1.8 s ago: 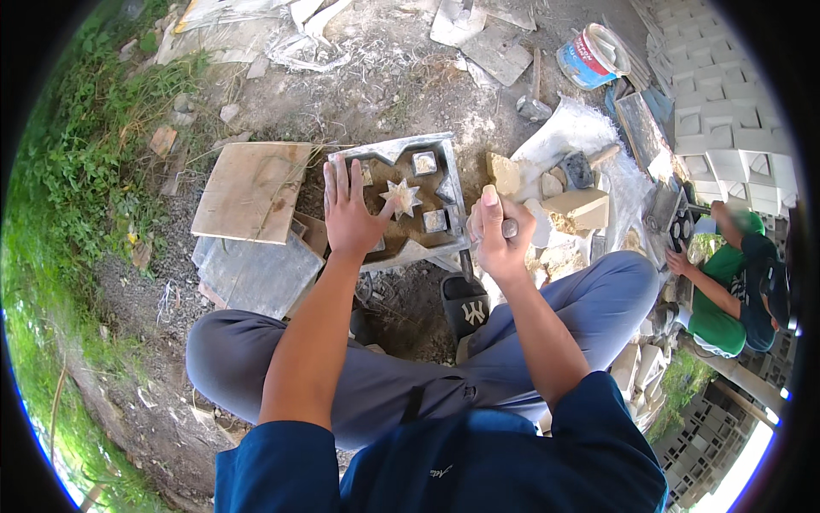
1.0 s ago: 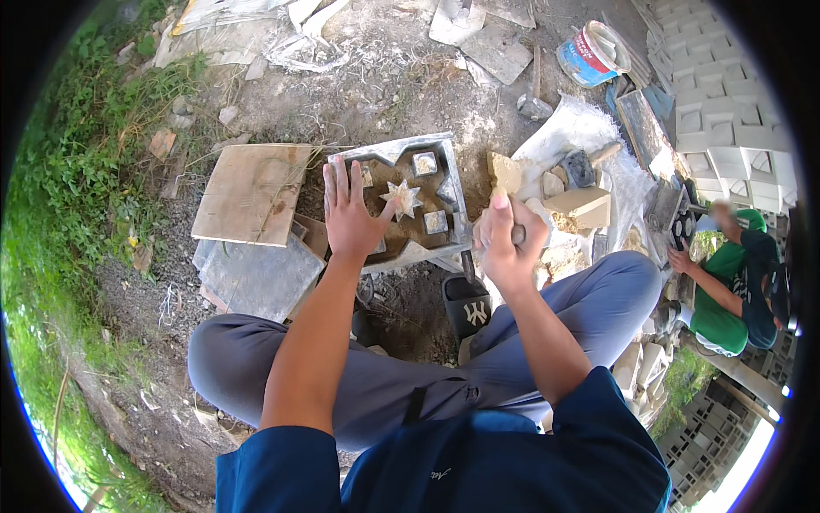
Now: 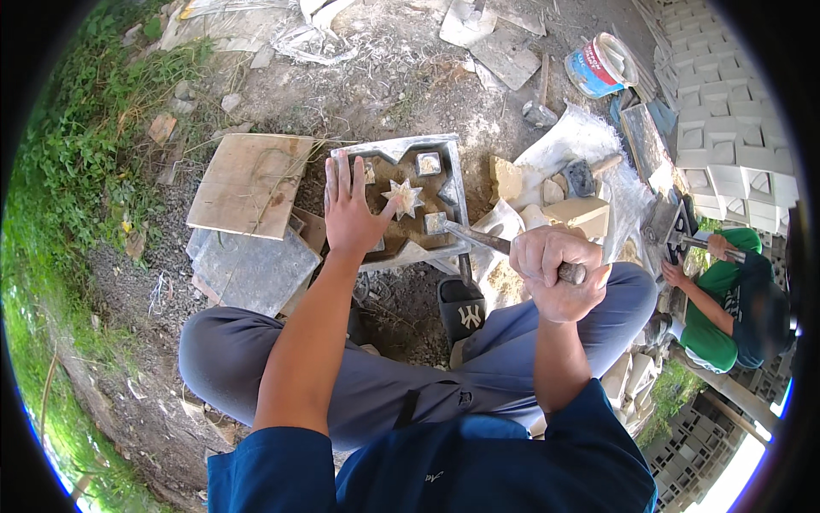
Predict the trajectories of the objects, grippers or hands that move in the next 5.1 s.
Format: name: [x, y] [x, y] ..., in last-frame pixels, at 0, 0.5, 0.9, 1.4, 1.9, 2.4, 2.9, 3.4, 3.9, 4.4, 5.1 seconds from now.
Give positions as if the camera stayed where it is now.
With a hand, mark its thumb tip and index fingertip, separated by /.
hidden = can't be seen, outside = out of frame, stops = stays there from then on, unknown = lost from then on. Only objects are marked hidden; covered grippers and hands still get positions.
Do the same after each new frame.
metal tamping tool: [505, 246] [464, 245] [463, 240] [462, 247] [461, 238] [458, 239] [460, 240] [456, 243] [453, 238] [452, 243] [461, 249]
right hand: [608, 270]/[552, 286] [508, 234]/[499, 269] [505, 235]/[504, 269] [487, 252]/[502, 279] [477, 247]/[494, 273] [478, 235]/[489, 266] [486, 247]/[486, 277] [472, 248]/[482, 274] [485, 251]/[482, 281] [475, 246]/[478, 275] [479, 259]/[483, 286]

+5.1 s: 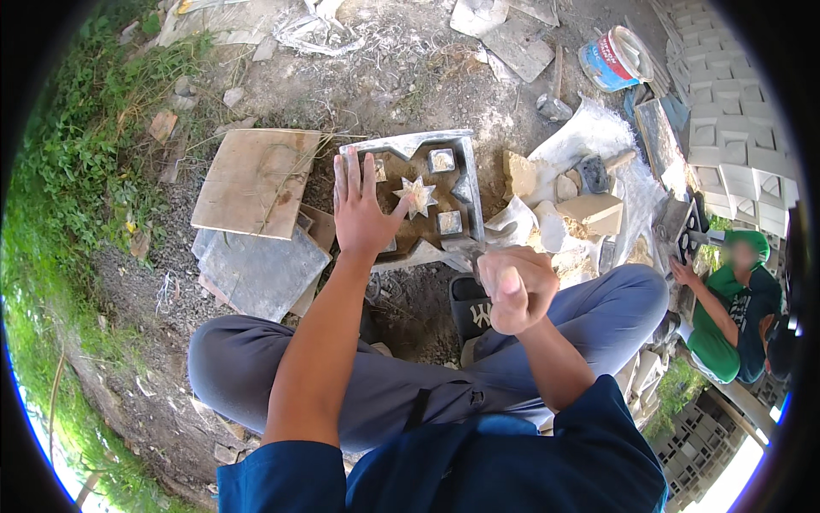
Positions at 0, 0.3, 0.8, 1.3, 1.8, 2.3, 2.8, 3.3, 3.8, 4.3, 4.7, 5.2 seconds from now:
metal tamping tool: [479, 254] [478, 249] [479, 252] [475, 245] [462, 246] [439, 247] [435, 234] [435, 243] [432, 240] [437, 243] [432, 234] [427, 237]
right hand: [499, 267]/[501, 291] [505, 267]/[504, 290] [500, 267]/[500, 288] [486, 269]/[492, 288] [488, 246]/[491, 267] [496, 233]/[472, 262] [480, 205]/[464, 238] [485, 239]/[464, 262] [489, 258]/[467, 274] [502, 241]/[476, 272] [492, 207]/[473, 247] [477, 219]/[466, 253]

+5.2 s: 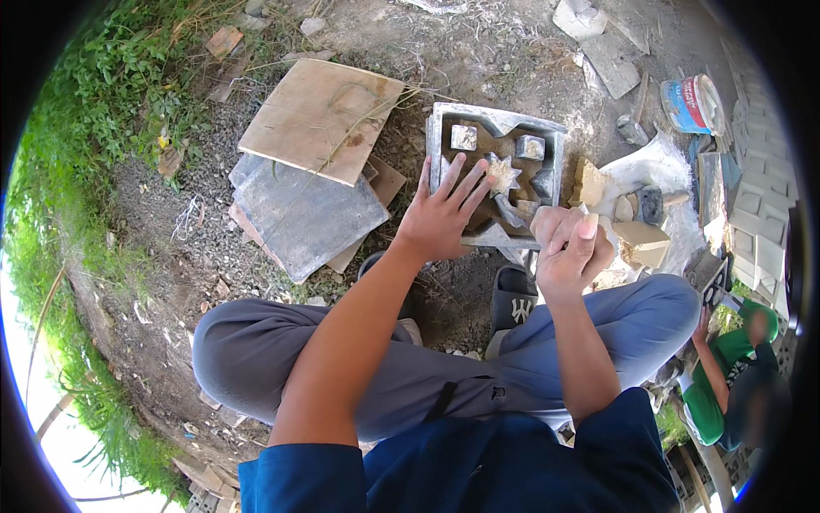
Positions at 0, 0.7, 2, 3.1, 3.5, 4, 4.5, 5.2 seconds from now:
metal tamping tool: [528, 224] [527, 228] [536, 237] [524, 223] [532, 236] [510, 230] [498, 229] [497, 224]
right hand: [590, 222]/[557, 252] [567, 239]/[549, 260] [578, 254]/[553, 273] [556, 228]/[549, 255] [596, 260]/[570, 281] [567, 239]/[545, 268] [510, 227]/[524, 254] [505, 226]/[524, 257]

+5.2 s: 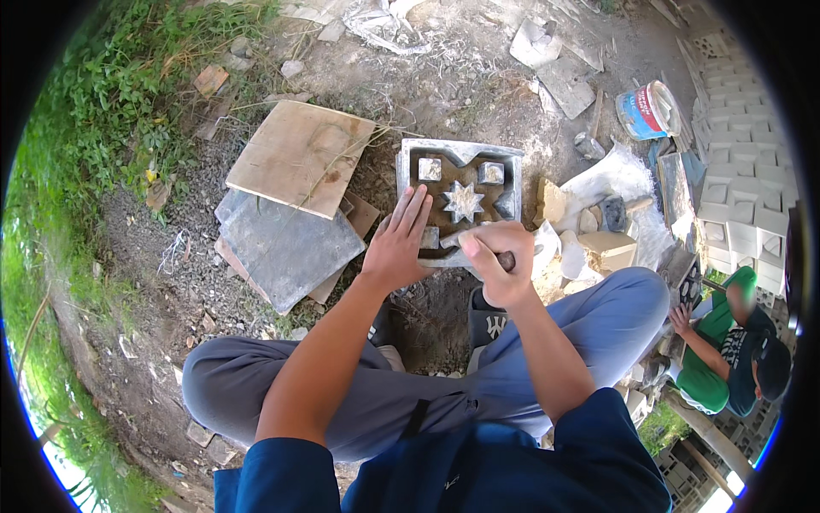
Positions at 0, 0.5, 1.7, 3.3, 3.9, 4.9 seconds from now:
metal tamping tool: [460, 239] [462, 243] [466, 244] [464, 245] [459, 248] [501, 254]
right hand: [467, 238]/[488, 265] [477, 252]/[500, 278] [488, 305]/[505, 310] [484, 224]/[501, 266] [488, 239]/[504, 277] [586, 236]/[546, 273]

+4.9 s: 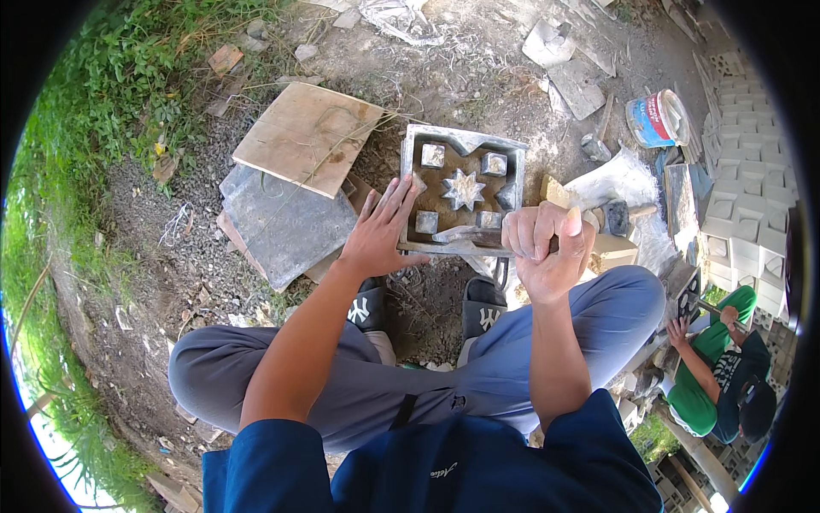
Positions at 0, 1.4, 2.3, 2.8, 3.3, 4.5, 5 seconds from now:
metal tamping tool: [493, 237] [452, 229] [464, 235] [472, 231] [472, 235] [546, 219] [521, 212]
left hand: [425, 260]/[415, 185] [430, 257]/[414, 191] [430, 258]/[417, 185] [429, 257]/[417, 181] [429, 257]/[416, 182] [425, 239]/[420, 180] [437, 252]/[420, 178]
right hand: [580, 222]/[539, 260] [460, 206]/[480, 239] [491, 219]/[497, 253] [492, 222]/[502, 252] [484, 218]/[492, 249] [621, 196]/[588, 232] [552, 193]/[545, 229]

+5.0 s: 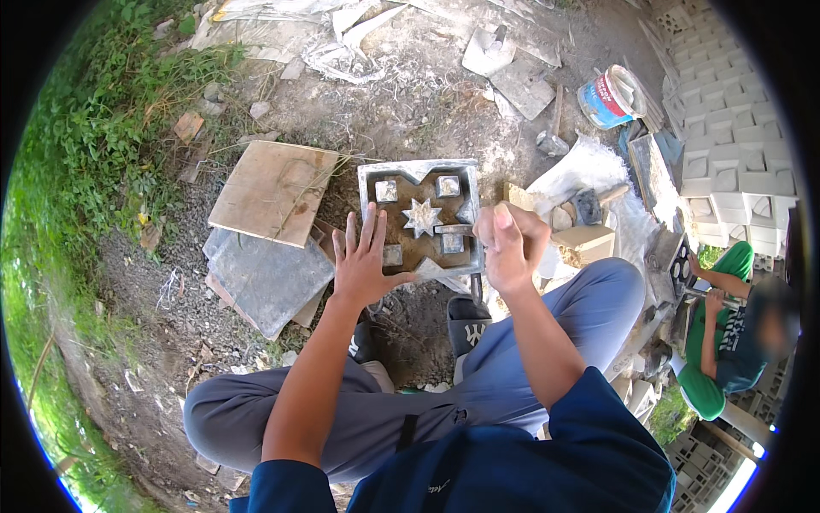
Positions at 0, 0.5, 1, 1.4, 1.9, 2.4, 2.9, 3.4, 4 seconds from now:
metal tamping tool: [471, 230] [467, 217] [464, 214] [465, 212] [464, 213] [461, 216] [501, 217] [476, 242] [448, 234]
left hand: [413, 278]/[384, 210] [430, 265]/[413, 207] [434, 266]/[418, 209] [434, 265]/[418, 209] [435, 263]/[418, 207] [432, 266]/[418, 209] [429, 261]/[414, 208] [415, 245]/[413, 208] [415, 245]/[413, 210]
right hand: [497, 205]/[500, 240] [500, 211]/[495, 245] [506, 213]/[489, 238] [485, 195]/[491, 230] [474, 179]/[493, 225] [473, 187]/[490, 231] [565, 183]/[541, 227] [542, 225]/[526, 266] [478, 217]/[492, 255]

